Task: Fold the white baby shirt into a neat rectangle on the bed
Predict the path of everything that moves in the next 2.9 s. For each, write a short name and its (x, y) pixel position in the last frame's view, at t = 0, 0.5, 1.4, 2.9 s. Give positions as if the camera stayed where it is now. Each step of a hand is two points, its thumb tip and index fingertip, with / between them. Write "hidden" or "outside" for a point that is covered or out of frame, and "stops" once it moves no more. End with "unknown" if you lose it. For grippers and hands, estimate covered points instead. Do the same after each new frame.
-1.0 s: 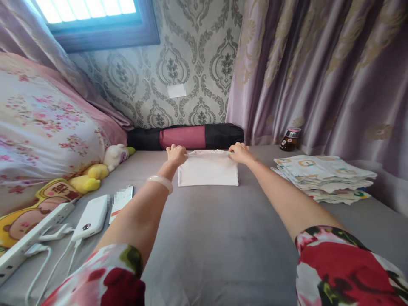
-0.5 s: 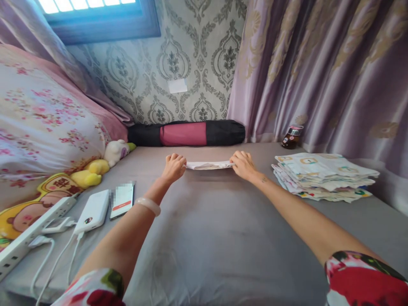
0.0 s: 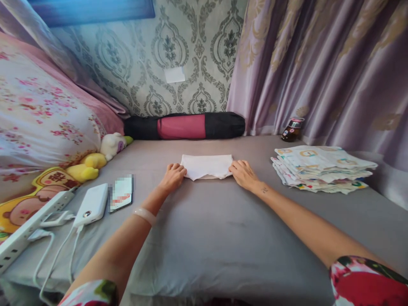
left hand: (183, 175)/(186, 176) (191, 170)/(193, 169) (208, 171)/(207, 168) (204, 163)/(201, 157)
right hand: (233, 171)/(231, 173) (226, 167)/(222, 168) (211, 170)/(210, 166) (207, 164)/(206, 157)

